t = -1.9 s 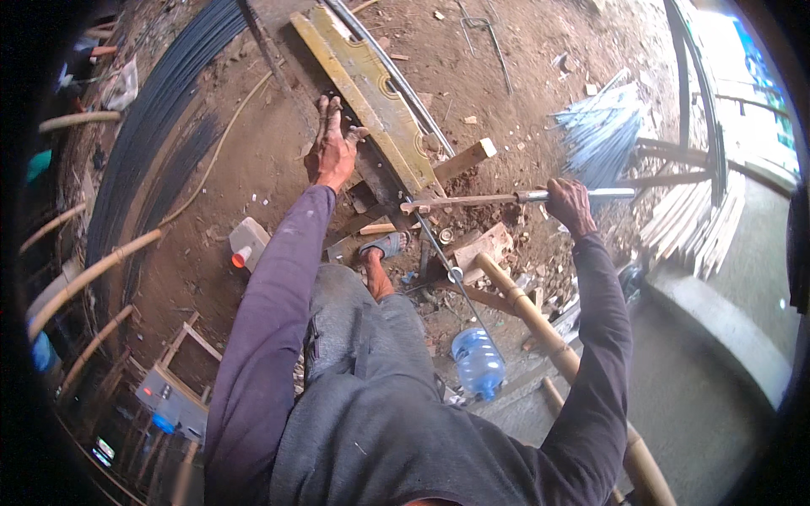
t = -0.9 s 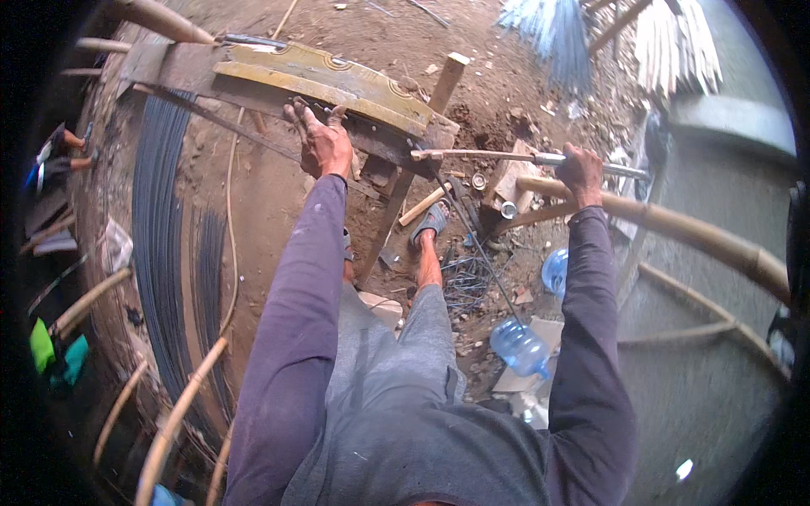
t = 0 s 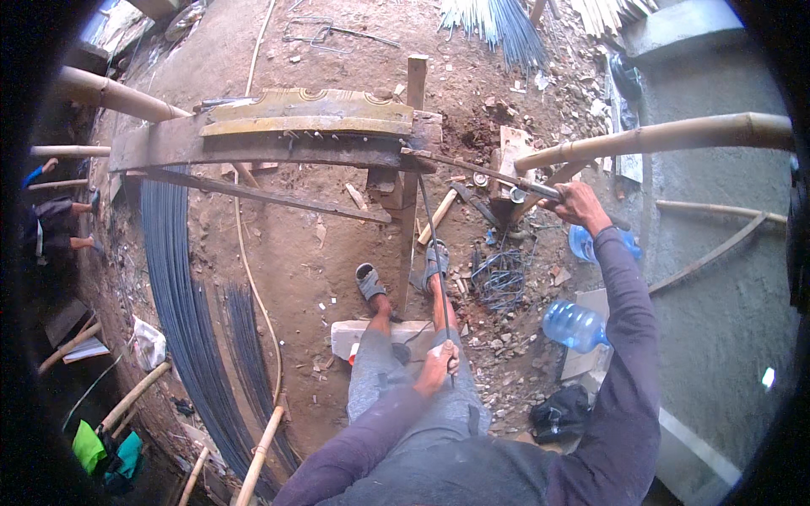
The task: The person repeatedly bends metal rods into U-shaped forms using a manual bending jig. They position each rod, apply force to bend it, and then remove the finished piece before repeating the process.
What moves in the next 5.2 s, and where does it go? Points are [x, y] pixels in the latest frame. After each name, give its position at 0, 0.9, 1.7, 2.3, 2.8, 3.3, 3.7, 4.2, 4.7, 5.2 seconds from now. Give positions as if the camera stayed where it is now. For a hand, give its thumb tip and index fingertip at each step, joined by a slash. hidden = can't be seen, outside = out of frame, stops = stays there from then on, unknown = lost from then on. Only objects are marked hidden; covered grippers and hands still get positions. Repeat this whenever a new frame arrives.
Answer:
metal bending lever with pipe handle: [521, 183] [495, 210] [500, 170] [568, 215] [629, 161] [536, 100] [520, 106] [500, 104] [481, 135] [475, 113]
steel rebar rod: [423, 190] [403, 201] [478, 437] hidden [665, 183] [465, 158] [485, 139] [487, 129] [457, 127] [420, 143]
left hand: [452, 342]/[459, 357] [386, 347]/[390, 348] outside unknown
right hand: [545, 202]/[557, 196] [531, 246]/[540, 244] [513, 228]/[520, 233] [561, 278]/[565, 283] [600, 235]/[597, 247] [533, 192]/[508, 185] [520, 169]/[511, 193] [513, 164]/[511, 170] [500, 192]/[506, 186] [503, 151]/[508, 154]

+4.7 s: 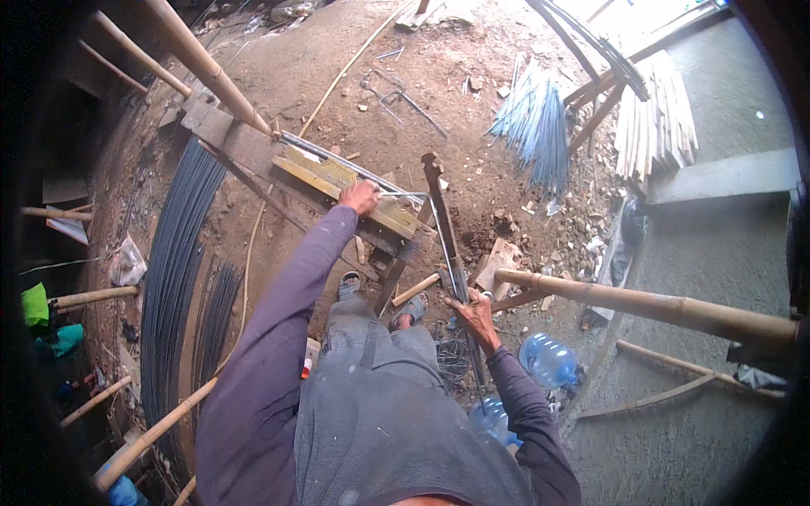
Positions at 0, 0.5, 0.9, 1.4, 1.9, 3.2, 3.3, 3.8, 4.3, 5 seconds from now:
metal bending lever with pipe handle: [453, 259] [457, 242] [455, 218] [464, 215] [460, 222] [497, 216] [493, 212] [480, 199] [483, 205] [486, 221]
steel rebar rod: [442, 247] [414, 249] [405, 234] [406, 237] [406, 239] [403, 243] stops
left hand: [379, 200]/[371, 193] [327, 258]/[324, 263] [319, 256]/[317, 261] [328, 253]/[323, 255] [328, 253]/[326, 258] [345, 228]/[340, 235] [345, 227]/[341, 238] [347, 220]/[339, 238] stops
right hand: [448, 301]/[455, 298] [462, 275]/[467, 277] [461, 251]/[470, 258] [462, 249]/[471, 257] [462, 256]/[470, 264] [518, 211]/[518, 208] [514, 202]/[513, 199] [496, 182]/[498, 182] [501, 190]/[501, 190] [531, 198]/[532, 196]

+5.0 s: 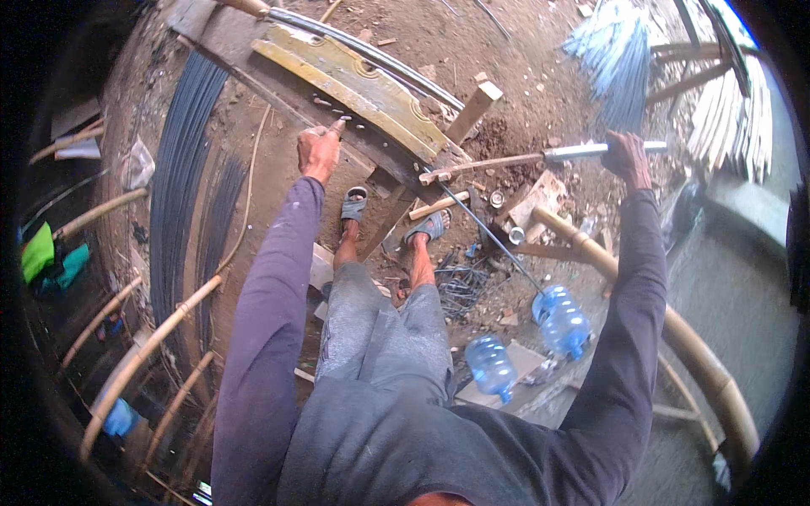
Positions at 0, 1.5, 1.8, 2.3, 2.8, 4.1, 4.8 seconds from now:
metal bending lever with pipe handle: [544, 156] [477, 263] [458, 268] [456, 285] [368, 225] [357, 262] [466, 306]
steel rebar rod: [425, 170] [425, 163] [422, 159] [434, 153] [433, 158] [431, 156] [430, 166]
left hand: [341, 123]/[334, 145] [339, 268]/[341, 286] [329, 257]/[323, 276] [336, 262]/[343, 268] [313, 175]/[301, 157] [330, 141]/[329, 147] [373, 112]/[376, 116]
right hand: [610, 147]/[612, 145] [490, 326]/[497, 324] [462, 331]/[469, 331] [440, 335]/[451, 337] [331, 280]/[355, 265] [321, 324]/[329, 316] [419, 340]/[419, 335]

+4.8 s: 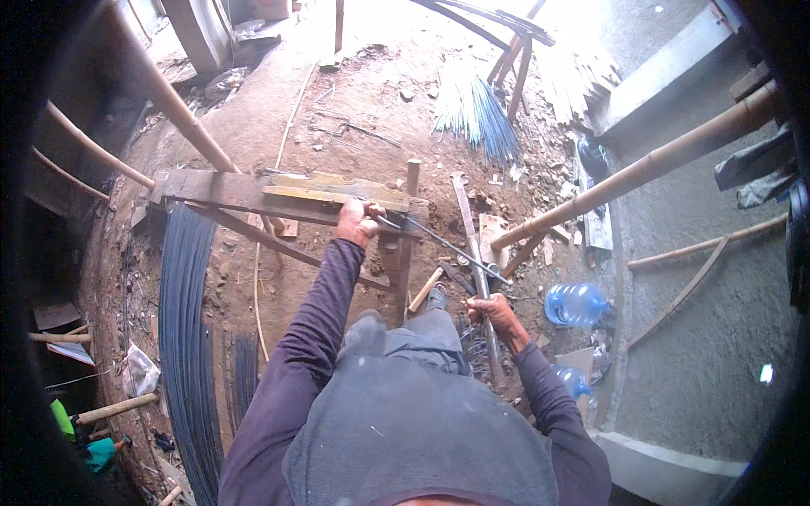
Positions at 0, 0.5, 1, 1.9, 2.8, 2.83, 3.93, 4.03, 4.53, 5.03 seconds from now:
metal bending lever with pipe handle: [477, 259] [504, 248] [497, 232] [488, 206] [514, 206] [516, 206] [477, 180] [474, 178] [454, 163] [450, 164]
steel rebar rod: [408, 219] [399, 218] [357, 169] [335, 202] [336, 212] [336, 213] [335, 214] [333, 214] stops
left hand: [363, 199]/[366, 200] [350, 193]/[352, 197] [301, 213]/[305, 218] [313, 259]/[326, 271] [318, 249]/[325, 259] [318, 246]/[325, 259] [329, 218]/[331, 239] stops
right hand: [468, 304]/[467, 306] [524, 294]/[525, 298] [524, 276]/[528, 276] [523, 248]/[528, 251] [537, 245]/[543, 244] [536, 241]/[542, 240] [500, 159]/[502, 157] [494, 149]/[495, 148] [464, 130]/[463, 128] [458, 129]/[457, 127]

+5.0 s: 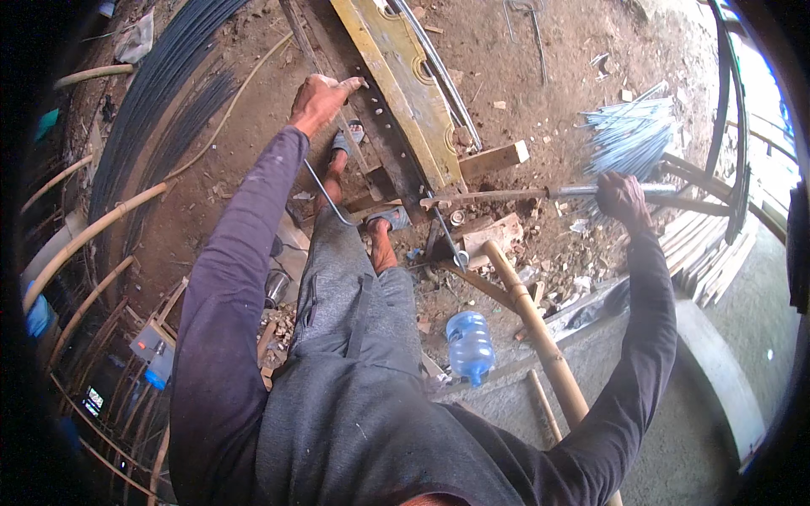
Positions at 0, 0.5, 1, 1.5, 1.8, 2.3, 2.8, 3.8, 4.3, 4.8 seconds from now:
metal bending lever with pipe handle: [548, 192] [536, 213] [541, 188] [538, 193] [531, 213] [528, 218] [480, 273] [422, 281] [402, 286] [392, 283]
left hand: [360, 82]/[340, 102] [354, 81]/[333, 101] [354, 77]/[335, 97] [355, 80]/[330, 101] [356, 80]/[331, 101] [354, 77]/[330, 97] [362, 79]/[337, 100] [330, 196]/[336, 210] [344, 188]/[353, 214] [349, 192]/[346, 203]
right hand: [602, 187]/[604, 186] [584, 213]/[585, 211] [593, 182]/[595, 181] [584, 189]/[588, 188] [578, 213]/[583, 215] [578, 235]/[581, 233] [501, 309]/[507, 307] [408, 332]/[421, 332] [396, 327]/[398, 331] [372, 334]/[377, 336]

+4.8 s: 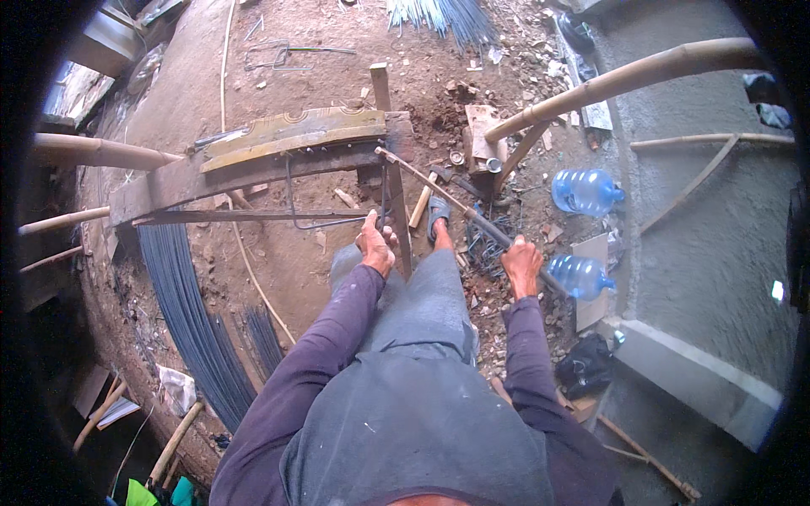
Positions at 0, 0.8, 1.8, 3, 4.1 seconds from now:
metal bending lever with pipe handle: [471, 213] [472, 204] [484, 153] [488, 161] [462, 169]
steel rebar rod: [287, 156] [287, 159] [286, 167] [286, 159] [372, 143]
left hand: [371, 210]/[381, 219] [385, 221]/[391, 227] [388, 224]/[387, 228] [280, 183]/[288, 186] [402, 247]/[396, 242]
right hand: [512, 250]/[516, 247] [504, 232]/[514, 229] [530, 152]/[530, 143] [523, 207]/[533, 206] [459, 224]/[458, 211]

